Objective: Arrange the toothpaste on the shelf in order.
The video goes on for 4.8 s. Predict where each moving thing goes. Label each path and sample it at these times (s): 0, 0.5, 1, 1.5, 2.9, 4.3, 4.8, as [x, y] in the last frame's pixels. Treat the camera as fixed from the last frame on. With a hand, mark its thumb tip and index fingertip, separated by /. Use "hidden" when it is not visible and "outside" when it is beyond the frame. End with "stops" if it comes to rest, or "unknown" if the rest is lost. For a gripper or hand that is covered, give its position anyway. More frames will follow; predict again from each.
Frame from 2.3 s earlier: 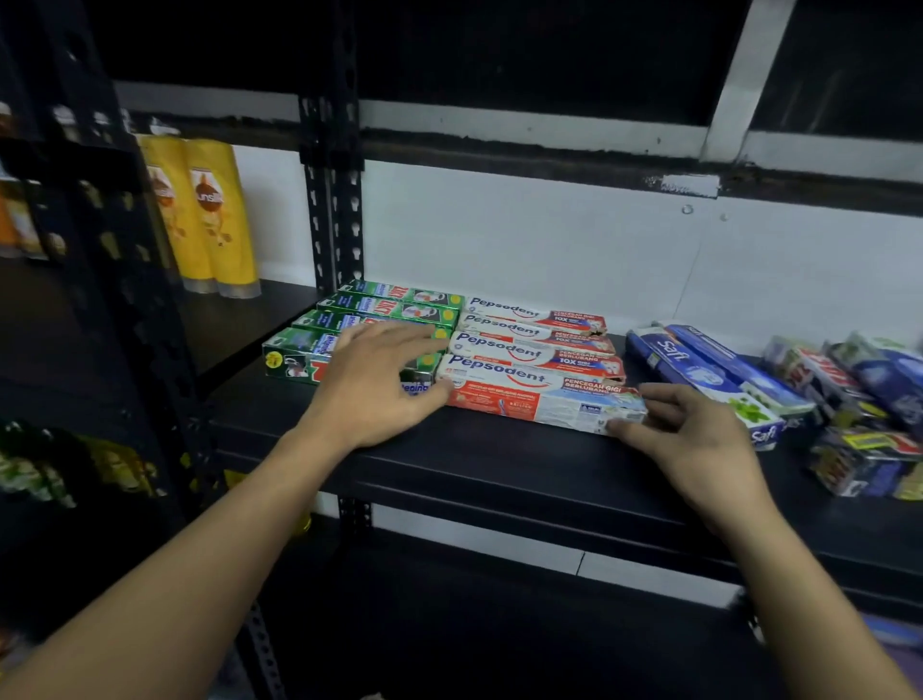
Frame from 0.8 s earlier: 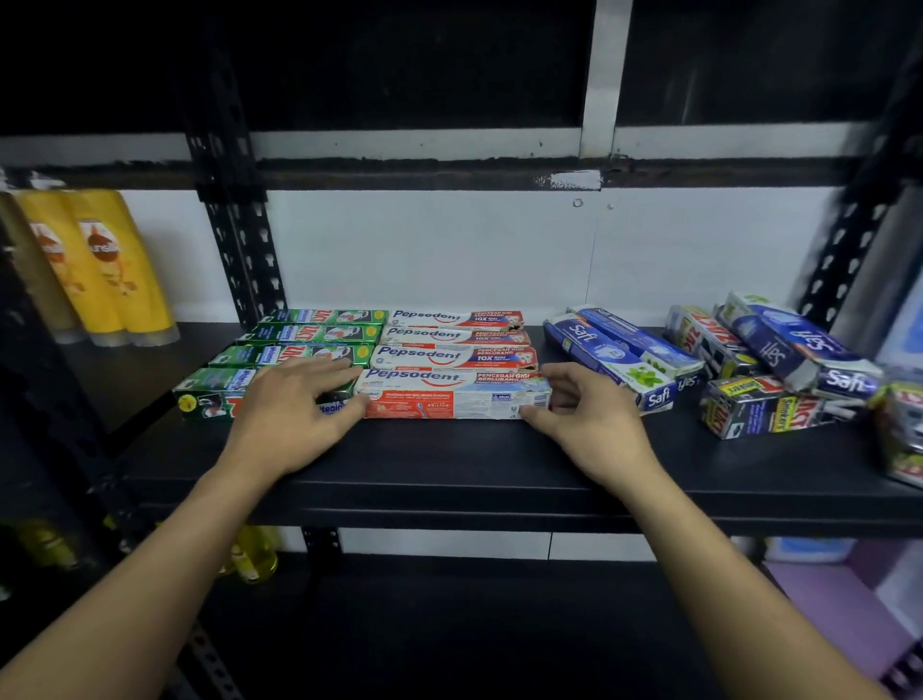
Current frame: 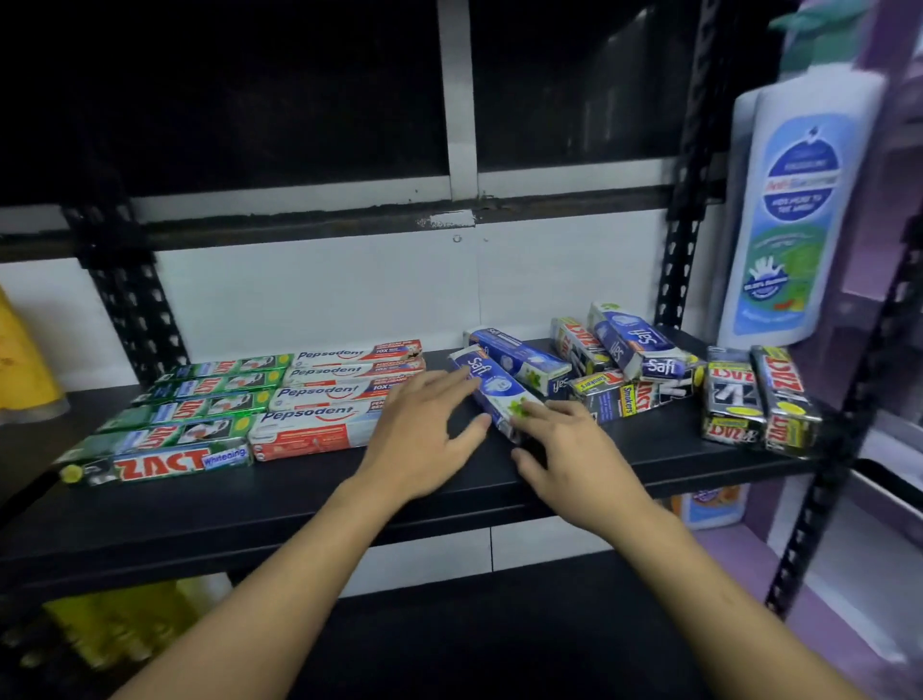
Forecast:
blue Safi toothpaste box: [636, 342] [633, 342] [604, 344] [525, 378] stops
black Zact toothpaste box: [632, 394] [632, 394] [632, 394] [632, 394] [690, 369] [672, 352] [672, 352]
black Zact toothpaste box: [581, 346] [581, 346] [581, 346] [581, 346] [581, 346] [582, 349] [608, 376]
black Zact toothpaste box: [731, 394] [731, 394] [731, 394] [731, 394] [727, 370] [722, 386] [722, 386]
black Zact toothpaste box: [785, 397] [785, 397] [785, 397] [785, 397] [774, 372] [758, 379] [758, 379]
left hand: [487, 416]/[481, 376] [561, 417]/[536, 381] [565, 424]/[531, 379] [547, 425]/[514, 362] [546, 423]/[530, 377] stops
right hand: [513, 451]/[510, 419] [647, 373]/[652, 345] [609, 368]/[621, 349] [558, 431]/[539, 369] [685, 404]/[696, 365] [594, 373]/[595, 338] [617, 402]/[642, 384]

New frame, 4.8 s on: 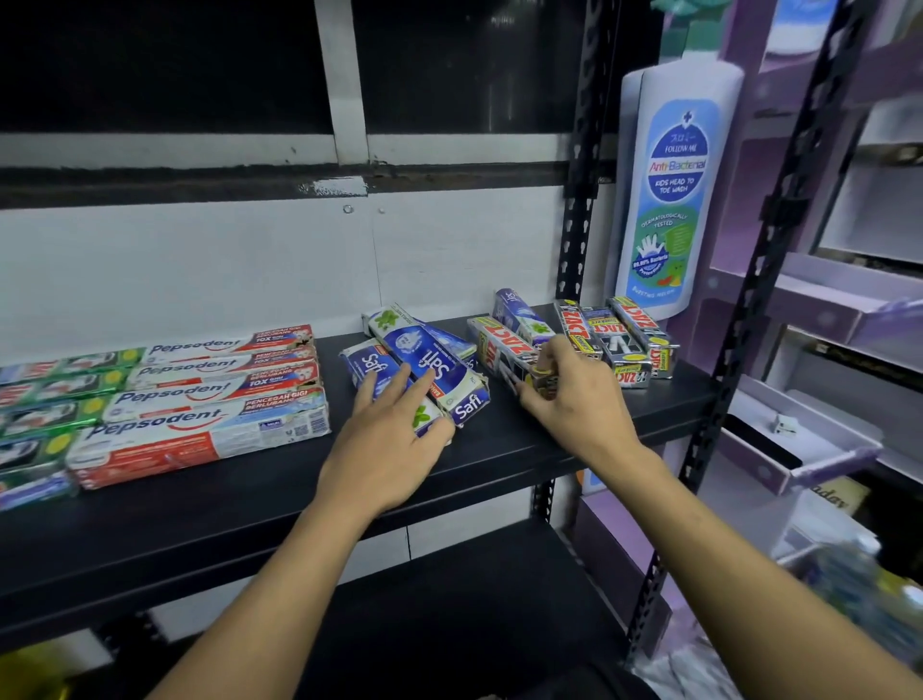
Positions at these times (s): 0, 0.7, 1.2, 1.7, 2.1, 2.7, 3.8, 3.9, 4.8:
blue Safi toothpaste box: [394, 390] [393, 387] [392, 388] [390, 388] [386, 414] [390, 434] stops
blue Safi toothpaste box: [447, 343] [447, 343] [447, 343] [447, 343] [447, 343] [447, 343] [396, 331] [397, 332] [388, 332]
blue Safi toothpaste box: [427, 362] [427, 362] [427, 362] [425, 364] [454, 382] [479, 398] stops
black Zact toothpaste box: [512, 355] [623, 306] [615, 323] [620, 318] stops
left hand: [448, 412]/[430, 361] [448, 412]/[430, 361] [448, 411]/[430, 360] [443, 418]/[420, 362] [427, 456]/[419, 403] [351, 387]/[342, 361] [278, 396]/[266, 381] stops
right hand: [521, 382]/[543, 362] [645, 296]/[656, 296] [644, 312]/[648, 340] [459, 356]/[454, 345] [510, 396]/[489, 365] [491, 362]/[475, 349] [415, 311]/[403, 309] [398, 309]/[401, 307] [388, 332]/[373, 311]

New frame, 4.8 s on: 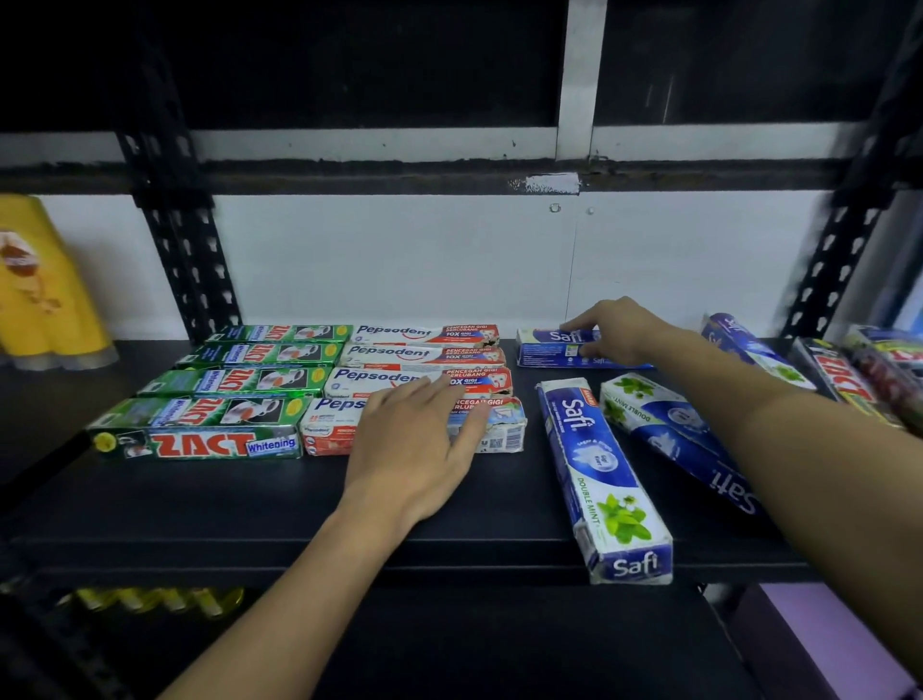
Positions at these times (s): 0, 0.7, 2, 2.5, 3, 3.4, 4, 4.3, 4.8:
blue Safi toothpaste box: [598, 473] [598, 473] [613, 468] [612, 432] [604, 364] [592, 374] [590, 367] stops
right hand: [579, 346]/[564, 320] [560, 344]/[553, 319] [615, 549]/[629, 484] [614, 491]/[647, 421] [661, 377]/[646, 320] [610, 387]/[597, 352] [593, 375]/[581, 360] [586, 371]/[577, 352] [587, 367]/[573, 342]

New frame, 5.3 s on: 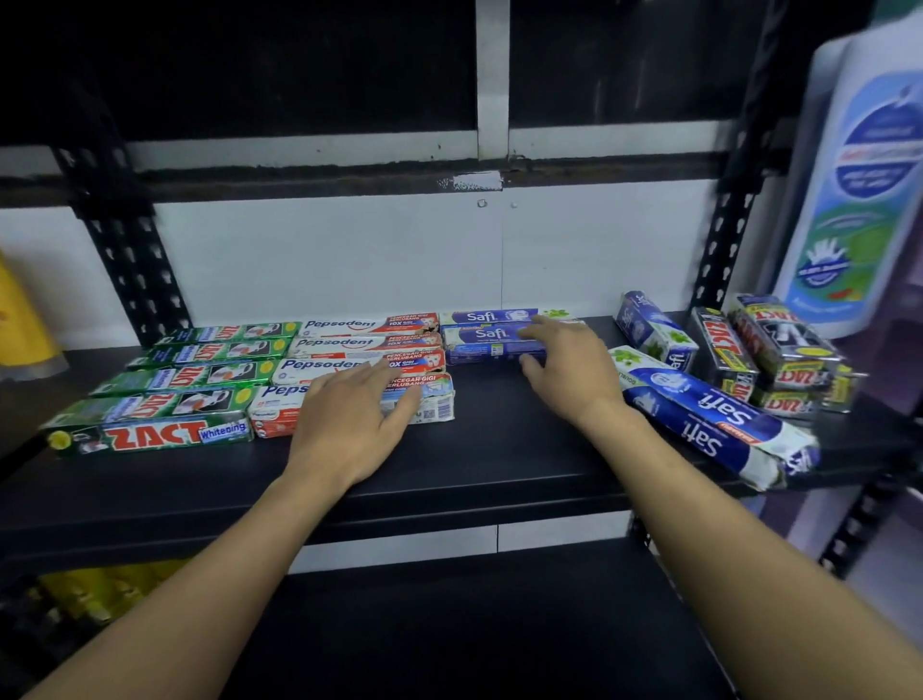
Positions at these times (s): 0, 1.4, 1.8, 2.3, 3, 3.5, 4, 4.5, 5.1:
blue Safi toothpaste box: [710, 416] [665, 419] [598, 420] [585, 418] [524, 366] [526, 366] stops
right hand: [528, 355]/[522, 330] [653, 409]/[687, 367] [620, 444]/[614, 405] [605, 429]/[593, 361] [529, 380]/[544, 340] [559, 373]/[591, 334] [554, 365]/[612, 331] [560, 367]/[594, 341] [662, 362]/[660, 347]

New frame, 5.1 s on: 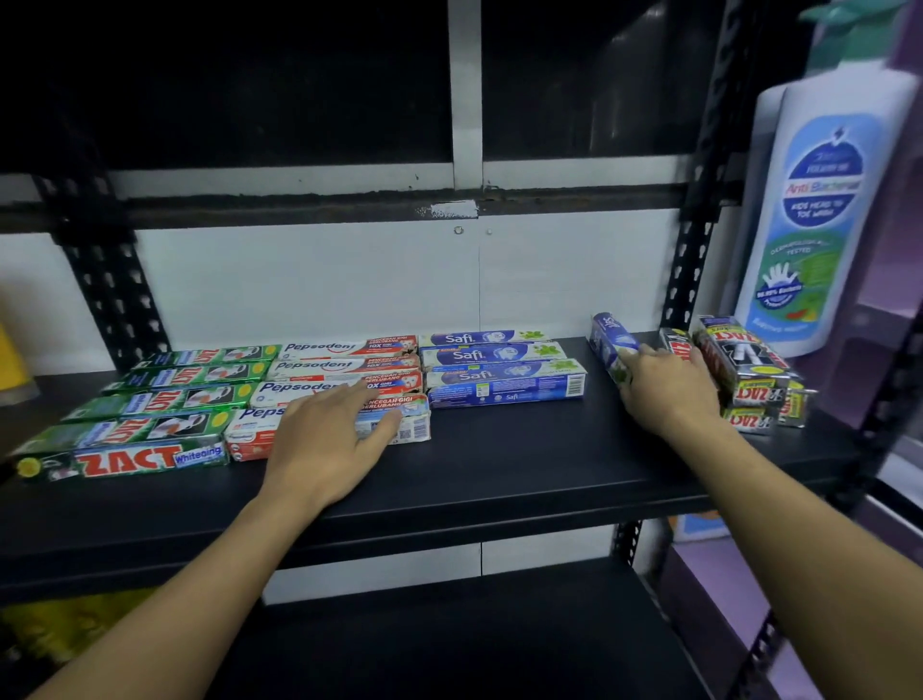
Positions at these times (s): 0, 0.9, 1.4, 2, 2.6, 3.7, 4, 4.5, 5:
blue Safi toothpaste box: [617, 351] [664, 428] [642, 441] [582, 436] [510, 407] stops
left hand: [395, 413]/[376, 397] [396, 411]/[373, 395] [395, 411]/[374, 397] [396, 412]/[375, 397] [397, 427]/[384, 397] [393, 419]/[388, 403] [376, 387]/[379, 385] [371, 386]/[371, 380] [394, 373]/[392, 371]
right hand: [630, 381]/[628, 367] [731, 447]/[725, 420] [736, 450]/[704, 428] [637, 457]/[631, 411] [559, 409]/[555, 368] [559, 412]/[581, 362] [543, 426]/[562, 369] stops

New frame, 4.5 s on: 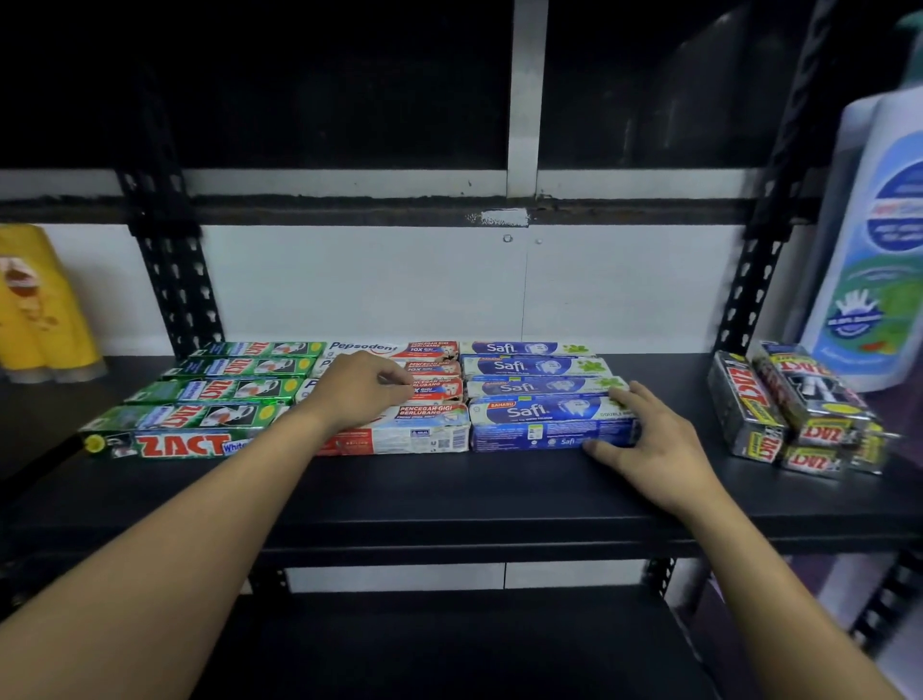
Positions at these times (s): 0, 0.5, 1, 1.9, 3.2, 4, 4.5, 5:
black Zact toothpaste box: [746, 406] [746, 406] [746, 406] [746, 406] [746, 406] [746, 406] [746, 406] [699, 393]
black Zact toothpaste box: [806, 393] [806, 393] [801, 387] [895, 430] outside [862, 472] [842, 477] [842, 477]
left hand: [412, 391]/[413, 384] [436, 379]/[434, 377] [635, 438]/[621, 396] [629, 440]/[614, 394] stops
right hand: [587, 445]/[610, 389] [587, 445]/[611, 390] [795, 396]/[803, 365] [914, 484]/outside [886, 495]/outside [845, 506]/[884, 475] [840, 409]/[830, 395] [693, 398]/[672, 373]

